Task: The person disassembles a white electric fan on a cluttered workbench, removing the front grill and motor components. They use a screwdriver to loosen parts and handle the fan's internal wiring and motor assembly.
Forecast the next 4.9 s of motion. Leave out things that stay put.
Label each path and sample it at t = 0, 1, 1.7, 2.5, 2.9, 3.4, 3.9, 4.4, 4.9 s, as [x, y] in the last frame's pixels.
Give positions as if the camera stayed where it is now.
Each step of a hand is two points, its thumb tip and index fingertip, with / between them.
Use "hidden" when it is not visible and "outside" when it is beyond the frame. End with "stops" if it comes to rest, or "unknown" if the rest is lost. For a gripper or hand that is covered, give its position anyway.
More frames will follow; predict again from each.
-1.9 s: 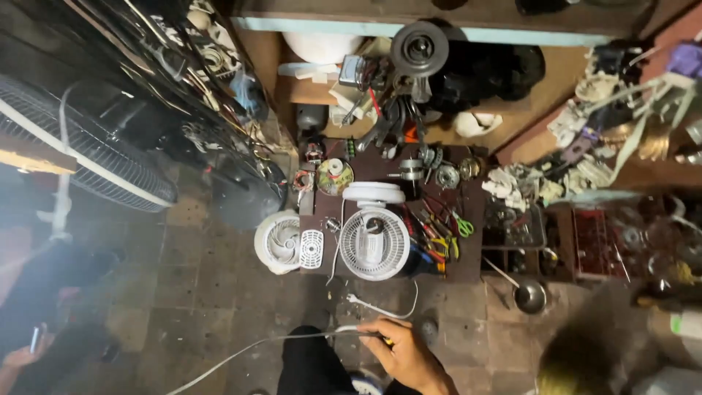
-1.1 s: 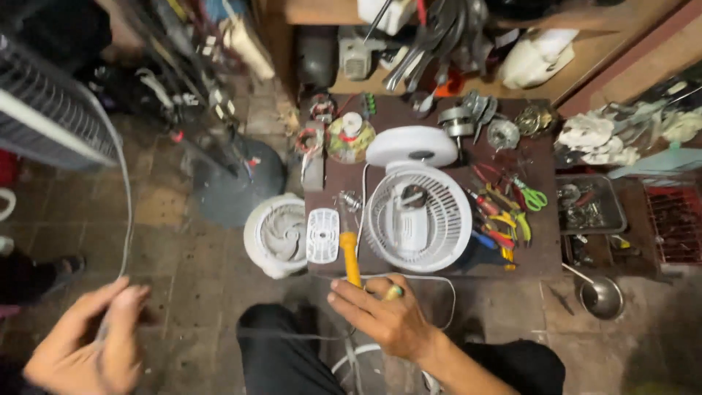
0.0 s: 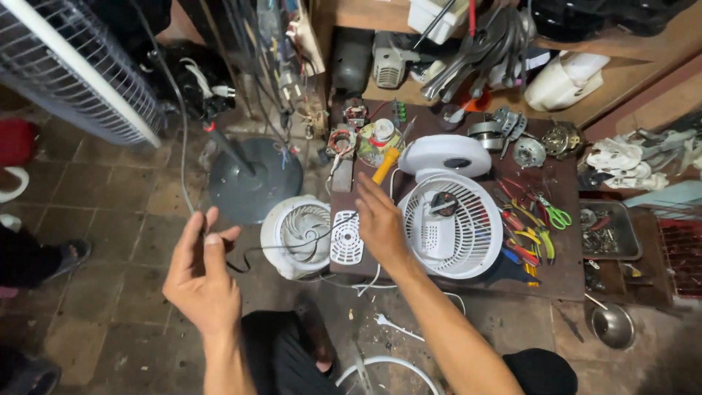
yellow-handled soldering iron: [387, 163] [390, 149] [584, 269] [556, 270] stops
grey plug with dark cord: [204, 230] [231, 224] [285, 242] [304, 244] [316, 255] [266, 225] [219, 136] [311, 179] [377, 146]
left hand: [210, 237]/[200, 213] [244, 223]/[234, 214] [296, 247]/[287, 240] [313, 247]/[292, 236] [323, 261]/[319, 252] [264, 231]/[274, 228] outside [306, 188]/[311, 182] [344, 110]/[350, 113]
right hand: [360, 202]/[358, 182] [363, 187]/[355, 178] [569, 297]/[564, 291] [549, 277]/[571, 276] [509, 241]/[507, 237] [313, 262]/[297, 244] [316, 263]/[304, 255] [314, 168]/[316, 146] [380, 160]/[379, 149]

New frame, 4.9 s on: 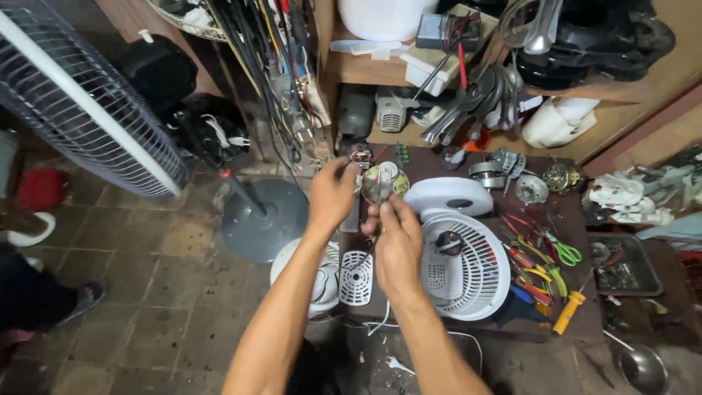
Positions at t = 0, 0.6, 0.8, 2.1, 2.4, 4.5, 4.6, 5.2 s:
grey plug with dark cord: [382, 192] [405, 217] [409, 218] [432, 224] [442, 221] [399, 289] [397, 291] [385, 291]
beige power strip: [317, 102] [315, 101] [326, 118] [383, 190] [353, 134] hidden [125, 297] [246, 285]
left hand: [350, 159]/[356, 160] [302, 121]/[315, 118] [309, 133]/[330, 131] [392, 168]/[389, 170] [354, 124]/[355, 112] unknown
right hand: [385, 204]/[383, 194] [409, 235]/[409, 223] [412, 235]/[411, 223] [411, 213]/[399, 208] [418, 216]/[408, 212] [397, 301]/[384, 292] [396, 305]/[385, 297] [385, 302]/[387, 292]

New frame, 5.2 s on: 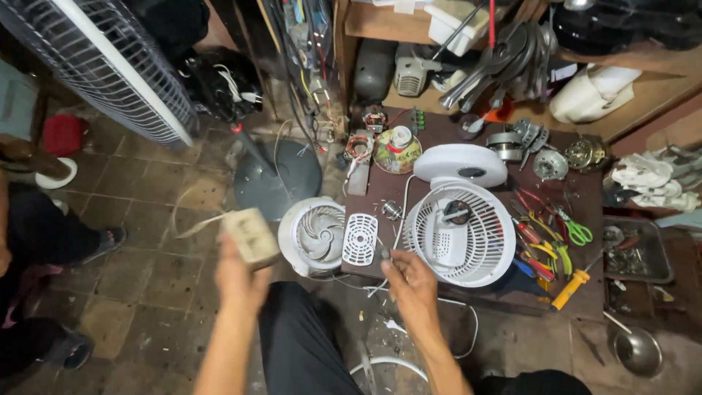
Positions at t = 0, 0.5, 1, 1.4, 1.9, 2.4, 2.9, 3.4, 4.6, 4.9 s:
grey plug with dark cord: [385, 253] [356, 223] [344, 226] [339, 227] [281, 225] [300, 227] [293, 229] [307, 229] [320, 239] [320, 242]
beige power strip: [251, 237] [336, 216] [329, 212] [329, 214] [277, 215] [298, 215] [292, 220] [306, 219] [316, 231] [315, 235]
left hand: [215, 236]/[229, 232] [315, 210]/[333, 196] [306, 207]/[322, 193] [310, 210]/[321, 198] [258, 208]/[275, 216] [287, 204]/[289, 218] [280, 211]/[287, 224] [299, 208]/[299, 218] [316, 221]/[299, 222] [311, 225]/[302, 227]
right hand: [384, 264]/[387, 255] [358, 229]/[363, 221] [345, 231]/[350, 225] [338, 230]/[344, 225] [317, 281]/[317, 268] [326, 293]/[324, 283] [334, 314]/[332, 307] [345, 326]/[345, 322] [353, 316]/[361, 309] [346, 283]/[349, 283]

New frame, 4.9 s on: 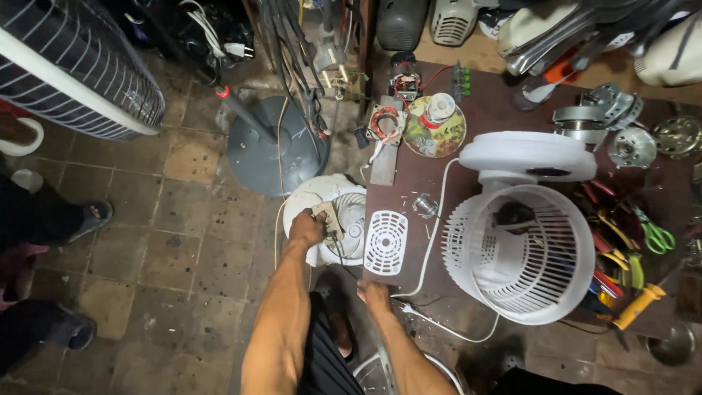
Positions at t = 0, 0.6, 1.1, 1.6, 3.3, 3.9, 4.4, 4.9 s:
grey plug with dark cord: [332, 232] [319, 224] [317, 227] [316, 231] [342, 224] stops
beige power strip: [327, 222] [313, 212] [294, 219] [316, 222] [337, 215] stops
round white spiral fan grill: [349, 227] [366, 216] [373, 269] [406, 329] [453, 303] hidden hidden [460, 292]
left hand: [323, 213]/[311, 213] [309, 205]/[303, 206] [288, 210]/[289, 205] [310, 219]/[312, 212] [350, 255]/[330, 245] [356, 226]/[337, 224] [363, 222]/[351, 216] [461, 356]/[457, 332]
right hand: [362, 276]/[364, 273] [356, 273]/[370, 257] [388, 305]/[386, 293] [427, 337]/[422, 319] [453, 322]/[448, 318] [411, 291]/[405, 284] [459, 309]/[440, 315] outside/[512, 379]

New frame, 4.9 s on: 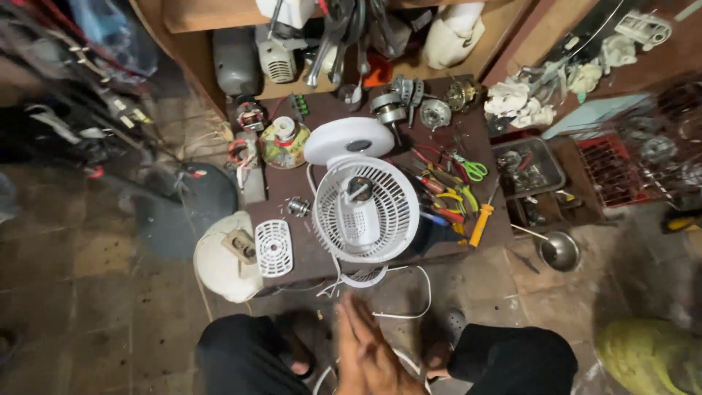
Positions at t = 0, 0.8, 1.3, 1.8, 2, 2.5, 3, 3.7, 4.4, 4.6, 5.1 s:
small white solder spool: [284, 129] [284, 129] [281, 130] [278, 131] [331, 224] [376, 324] [388, 336] [380, 368] [390, 360] [389, 364] [386, 365]
left hand: [342, 311]/[345, 297] [302, 277]/[304, 277] [291, 137]/[294, 110] [284, 141]/[270, 128] [325, 234]/[318, 217] [375, 339]/[362, 306] [393, 361]/[374, 321] [359, 359]/[367, 337] [368, 351]/[373, 340] [375, 360]/[372, 343] [388, 370]/[372, 344]
right hand: [411, 338]/[352, 299] [455, 242]/[453, 232] unknown

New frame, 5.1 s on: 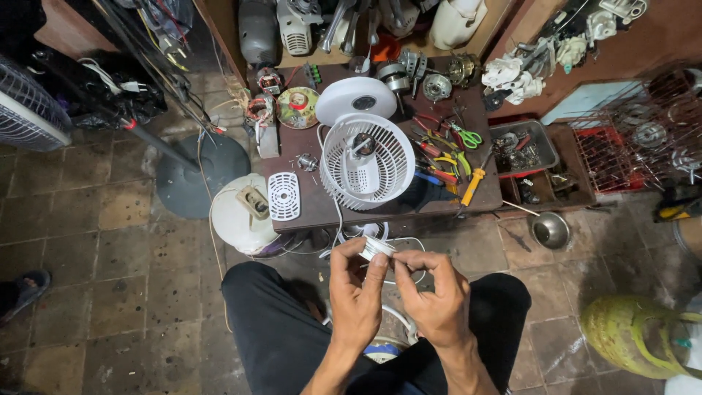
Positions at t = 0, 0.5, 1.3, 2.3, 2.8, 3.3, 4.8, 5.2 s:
small white solder spool: [376, 250] [353, 247] [378, 258] [389, 288] [390, 283] [391, 280] [369, 268] [361, 244]
left hand: [378, 258]/[367, 245] [347, 247]/[347, 232] [362, 251]/[375, 240] [179, 241]/[164, 244] unknown
right hand: [397, 263]/[408, 258] [401, 273]/[390, 262] [380, 281]/[402, 226] [392, 283]/[393, 278] [394, 280]/[393, 274] [394, 276]/[394, 270] [407, 249]/[401, 242] [420, 219]/[417, 208]

